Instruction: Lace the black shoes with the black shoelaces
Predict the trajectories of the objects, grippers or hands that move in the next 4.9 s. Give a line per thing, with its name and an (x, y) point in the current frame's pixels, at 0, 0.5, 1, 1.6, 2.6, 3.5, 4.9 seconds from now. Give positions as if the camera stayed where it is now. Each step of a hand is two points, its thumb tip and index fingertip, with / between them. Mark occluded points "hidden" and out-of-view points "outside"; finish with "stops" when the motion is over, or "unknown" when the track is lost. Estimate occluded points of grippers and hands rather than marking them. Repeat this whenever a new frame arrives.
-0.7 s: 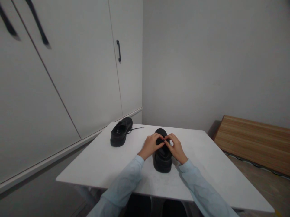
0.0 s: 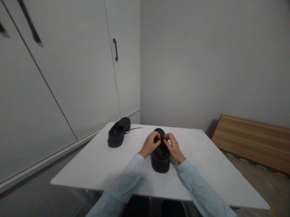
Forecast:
left hand: (159, 141)/(160, 140) (159, 141)/(159, 139) (155, 137)/(155, 136) (142, 127)/(148, 132) (160, 142)/(162, 137) stops
right hand: (164, 140)/(164, 139) (167, 139)/(166, 138) (170, 138)/(171, 138) (176, 134)/(171, 136) (164, 139)/(165, 140) (163, 135)/(164, 135) (166, 139)/(167, 139)

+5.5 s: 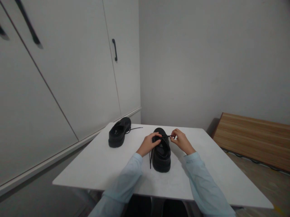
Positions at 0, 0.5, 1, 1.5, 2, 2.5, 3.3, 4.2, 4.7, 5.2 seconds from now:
black shoelace: (165, 138) (167, 136) (162, 141) (160, 140) (160, 140) (161, 140) (160, 139) (159, 138) stops
left hand: (160, 140)/(162, 137) (160, 141)/(162, 137) (157, 136)/(159, 135) (159, 139)/(159, 138) (159, 137)/(159, 138) (161, 137)/(160, 136) (160, 137)/(159, 138) (156, 133)/(154, 132) (154, 134)/(156, 133) (157, 135)/(157, 134)
right hand: (171, 137)/(171, 138) (177, 132)/(177, 133) (168, 137)/(167, 131) (163, 145)/(161, 133) (164, 144)/(161, 134) (165, 144)/(161, 134) (165, 144)/(161, 134) (165, 144)/(161, 134) (165, 144)/(161, 134) (163, 142)/(161, 133)

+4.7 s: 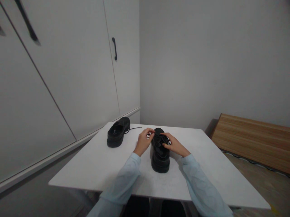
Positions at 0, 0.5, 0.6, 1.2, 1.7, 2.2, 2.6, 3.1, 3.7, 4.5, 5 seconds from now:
black shoelace: (157, 137) (156, 136) (159, 137) (165, 141) (166, 140) stops
left hand: (153, 134)/(154, 133) (155, 135)/(155, 134) (156, 135)/(156, 134) (156, 137)/(157, 135) (162, 144)/(161, 134) stops
right hand: (163, 145)/(160, 134) (162, 143)/(160, 134) (163, 139)/(161, 133) (165, 138)/(165, 138) (166, 136)/(166, 137) (166, 136)/(165, 136) (165, 136)/(165, 137) (166, 134)/(166, 135) (166, 135)/(166, 134) (167, 138)/(168, 139) (174, 137)/(174, 136)

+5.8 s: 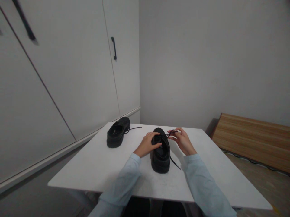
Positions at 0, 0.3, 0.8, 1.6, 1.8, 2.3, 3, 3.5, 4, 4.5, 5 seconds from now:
black shoelace: (169, 137) (169, 138) (169, 143) (161, 140) (161, 140) (160, 139) (160, 139) (158, 138) stops
left hand: (161, 144)/(160, 135) (161, 144)/(161, 135) (159, 138)/(159, 134) (157, 137)/(157, 137) (157, 137)/(156, 137) (158, 136)/(157, 136) (155, 138)/(155, 137) (154, 138)/(155, 135) (150, 134)/(149, 132) (152, 132)/(150, 130) (154, 136)/(153, 134)
right hand: (174, 131)/(176, 131) (174, 130)/(176, 130) (171, 136)/(169, 129) (162, 144)/(162, 132) stops

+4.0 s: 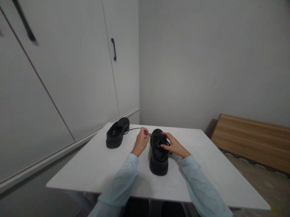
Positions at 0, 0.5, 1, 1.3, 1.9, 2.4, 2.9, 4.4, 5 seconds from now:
black shoelace: (156, 137) (156, 137) (157, 138) (157, 138) (154, 136) (152, 134) (157, 141) (165, 142) (165, 141)
left hand: (149, 135)/(148, 133) (151, 133)/(149, 132) (153, 137)/(152, 135) (153, 139)/(153, 136) (147, 132)/(147, 130) (144, 127)/(142, 127) (152, 132)/(154, 135) (155, 140)/(157, 135) (156, 138)/(157, 135)
right hand: (161, 145)/(161, 134) (161, 145)/(160, 134) (161, 146)/(161, 134) (161, 146)/(161, 134) (162, 145)/(161, 134) (162, 145)/(161, 134) (162, 145)/(163, 137) (165, 139)/(166, 139) (166, 135)/(166, 137)

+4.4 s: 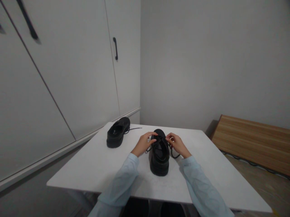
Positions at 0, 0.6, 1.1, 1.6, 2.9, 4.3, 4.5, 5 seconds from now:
black shoelace: (165, 142) (166, 141) (166, 140) (167, 140) (168, 140) (169, 138) stops
right hand: (165, 139)/(166, 139) (166, 135)/(167, 137) (167, 135)/(167, 136) (166, 137)/(167, 133) (169, 138)/(169, 138) (176, 130)/(177, 130) (176, 130)/(176, 131) (180, 129)/(180, 130)

